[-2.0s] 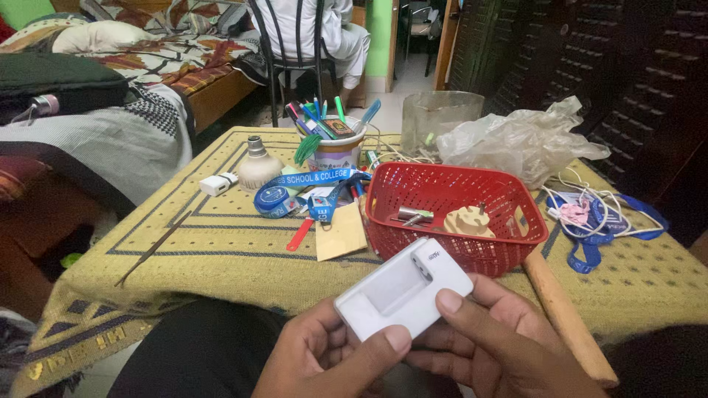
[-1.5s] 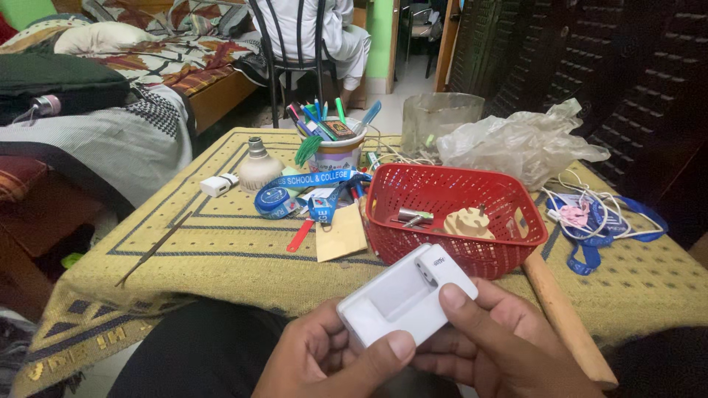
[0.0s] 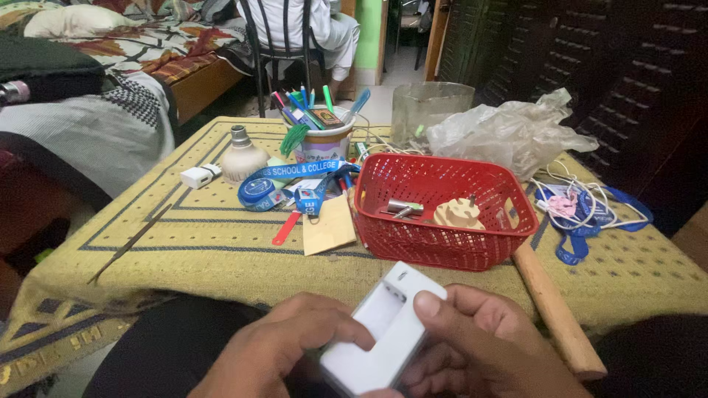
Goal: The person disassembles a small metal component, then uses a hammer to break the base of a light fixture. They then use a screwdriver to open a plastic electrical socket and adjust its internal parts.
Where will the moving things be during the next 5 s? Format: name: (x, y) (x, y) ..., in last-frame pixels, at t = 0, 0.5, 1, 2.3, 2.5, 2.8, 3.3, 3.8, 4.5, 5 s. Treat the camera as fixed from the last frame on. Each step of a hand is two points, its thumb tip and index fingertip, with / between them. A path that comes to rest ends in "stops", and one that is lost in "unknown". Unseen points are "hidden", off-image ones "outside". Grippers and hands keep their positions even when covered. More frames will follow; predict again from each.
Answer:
white plastic rectangular device: (383, 329) (142, 193) (124, 208) stops
white LED bulb: (243, 157) (243, 157) (243, 157) (266, 285) (274, 286) (272, 284) (283, 265) (245, 276) (307, 266) (253, 253)
wooden-handled hammer: (547, 293) (547, 293) (547, 293) (570, 260) (595, 202) (630, 177) (451, 203) (371, 269) (428, 239) (434, 238)
left hand: (353, 386)/(364, 336) (114, 196)/(109, 204) (139, 179)/(114, 169) (228, 234)/(284, 236) (237, 235)/(288, 238) (230, 230)/(289, 222) (231, 226)/(302, 229) (193, 228)/(267, 226) (270, 240)/(323, 233) (228, 244)/(263, 236)
right hand: (425, 304)/(406, 310) (461, 274)/(435, 280) (483, 272)/(457, 270) (556, 253)/(544, 254) (644, 216)/(577, 213) (684, 206)/(595, 182) (468, 337)/(470, 317) (417, 360)/(425, 349) (452, 319)/(443, 306) (468, 320)/(459, 327)

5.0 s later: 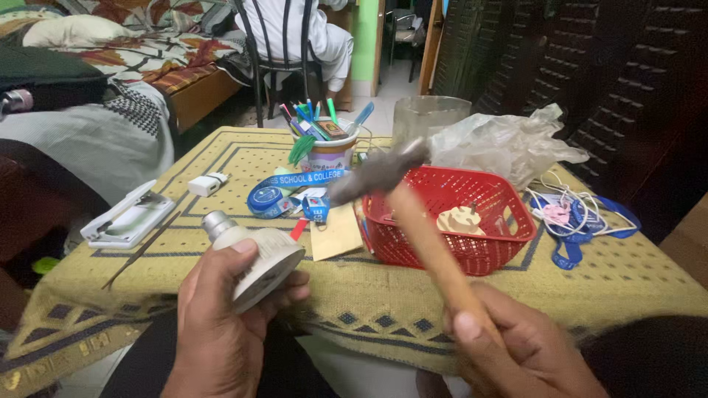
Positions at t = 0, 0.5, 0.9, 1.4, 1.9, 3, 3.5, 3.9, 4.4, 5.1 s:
white LED bulb: (259, 260) (258, 262) (275, 258) (276, 255) (279, 268) (289, 260) (287, 247) (285, 251) (293, 261) (283, 259)
wooden-handled hammer: (429, 243) (381, 280) (431, 233) (474, 210) (409, 255) (422, 254) (436, 231) (468, 214) (423, 248) (495, 213)
left hand: (235, 252)/(266, 245) (227, 241)/(265, 234) (256, 240)/(284, 228) (272, 250)/(292, 239) (246, 241)/(296, 231) (267, 249)/(307, 236) (275, 252)/(303, 238) (286, 255)/(304, 234) (281, 255)/(305, 230) (277, 251)/(298, 243)
right hand: (462, 322)/(454, 330) (425, 346)/(425, 354) (454, 320)/(442, 317) (469, 308)/(460, 317) (442, 323)/(428, 325) (451, 310)/(437, 326) (450, 317)/(431, 310) (473, 305)/(458, 316) (453, 309)/(442, 327) (507, 284)/(470, 312)

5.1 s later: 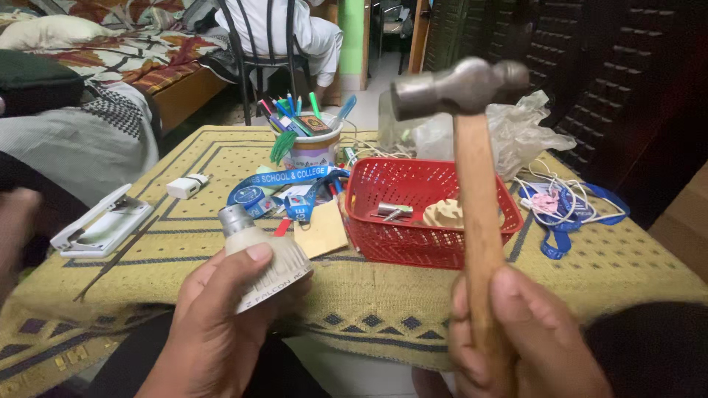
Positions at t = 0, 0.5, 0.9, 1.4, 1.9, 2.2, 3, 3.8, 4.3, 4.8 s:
white LED bulb: (267, 260) (242, 257) (265, 260) (249, 260) (267, 252) (270, 252) (265, 261) (267, 260) (270, 260) (268, 265)
wooden-handled hammer: (479, 205) (387, 261) (383, 263) (386, 277) (405, 236) (413, 230) (516, 199) (547, 271) (534, 264) (527, 272)
left hand: (257, 252)/(279, 243) (209, 235)/(252, 224) (266, 259)/(288, 244) (245, 253)/(272, 235) (249, 249)/(287, 236) (262, 257)/(293, 238) (242, 247)/(278, 235) (243, 245)/(281, 232) (242, 243)/(282, 233) (225, 238)/(284, 235)
right hand: (494, 277)/(457, 307) (443, 318)/(447, 350) (441, 315)/(444, 342) (435, 333)/(425, 345) (439, 309)/(437, 340) (463, 300)/(453, 332) (551, 249)/(514, 251) (544, 287)/(555, 255) (516, 246)/(530, 222) (554, 233)/(552, 234)

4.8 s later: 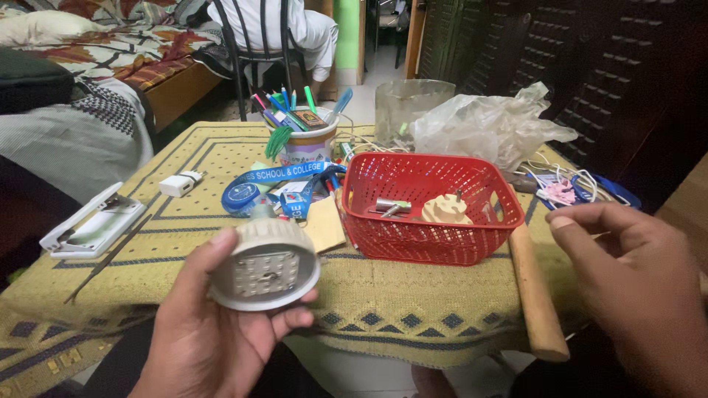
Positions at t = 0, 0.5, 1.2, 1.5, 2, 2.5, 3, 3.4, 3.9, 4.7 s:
white LED bulb: (265, 263) (267, 268) (360, 273) stops
red plastic basket: (433, 207) (433, 207) (433, 207) (452, 205) (473, 244) (387, 261) (392, 262) (389, 257) (389, 262) (393, 261)
cream coiled cable: (374, 144) (374, 144) (374, 144) (374, 144) (374, 144) (374, 144) (376, 156) (375, 124) (356, 144) (301, 203)
left hand: (220, 235)/(282, 231) (216, 228)/(294, 242) (398, 125)/(357, 165) (378, 196)/(353, 199) (429, 278)/(398, 271) (305, 286)/(285, 264) (310, 285)/(289, 279) (314, 279)/(314, 275) (314, 269)/(319, 272) (317, 270)/(325, 265)
right hand: (558, 225)/(556, 227) (550, 227)/(548, 227) (542, 231)/(536, 233) (551, 219)/(538, 236) (576, 219)/(579, 225) (491, 248)/(505, 274) (392, 173)/(375, 157) (408, 122)/(396, 117) (461, 49)/(444, 45) (345, 188)/(334, 171)

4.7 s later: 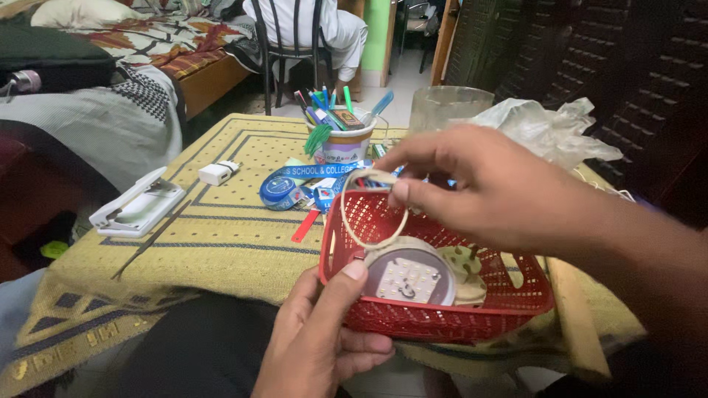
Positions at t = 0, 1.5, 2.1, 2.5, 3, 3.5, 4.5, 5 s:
red plastic basket: (435, 269) (433, 270) (437, 267) (440, 267) (440, 267) (440, 269) (447, 270) (539, 312)
cream coiled cable: (374, 208) (364, 231) (389, 229) (391, 227) (393, 229) (394, 220) (407, 238) (507, 229)
left hand: (354, 271)/(357, 266) (352, 270)/(357, 266) (354, 270)/(357, 265) (358, 274)/(360, 266) (356, 274)/(360, 266) (357, 270)/(361, 269) (363, 278)/(364, 271) (430, 317)/(423, 292)
right hand: (391, 192)/(378, 175) (378, 222)/(372, 218) (406, 193)/(420, 229) (390, 181)/(398, 212) (390, 186)/(383, 218) (446, 154)/(443, 141) (451, 230)/(434, 229) (614, 273)/(602, 303)

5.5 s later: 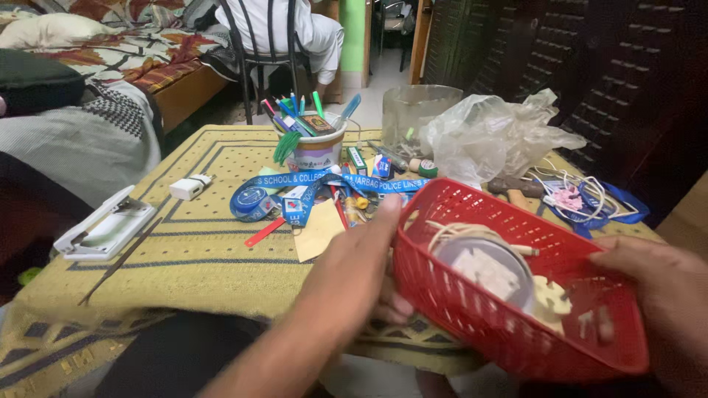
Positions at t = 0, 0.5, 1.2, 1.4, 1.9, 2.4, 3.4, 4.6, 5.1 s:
red plastic basket: (518, 279) (497, 269) (500, 270) (499, 267) (490, 272) (496, 271) (501, 239) (468, 222) (468, 222)
blue printed lanyard: (312, 186) (334, 189) (264, 189) (280, 185) (267, 210) stops
orange pen: hidden hidden (354, 205) (354, 205) (357, 194) (286, 164) hidden (284, 201) (284, 201)
clear-handled tester screwdriver: hidden hidden hidden hidden hidden hidden (356, 156) (403, 308) (432, 285)
left hand: (380, 207)/(412, 253) (360, 220)/(354, 207) (235, 190)/(229, 188) (281, 184)/(272, 170) (358, 202)/(349, 195) (281, 186)/(268, 179) (344, 130)/(366, 143) (249, 217)/(248, 229) (198, 61)/(183, 57)
right hand: (601, 258)/(581, 261) (594, 260)/(580, 255) (591, 257)/(579, 249) (592, 257)/(579, 248) (585, 256)/(569, 251) (588, 254)/(572, 248) (590, 234)/(567, 226) (424, 342)/(423, 332) (448, 323)/(442, 303)

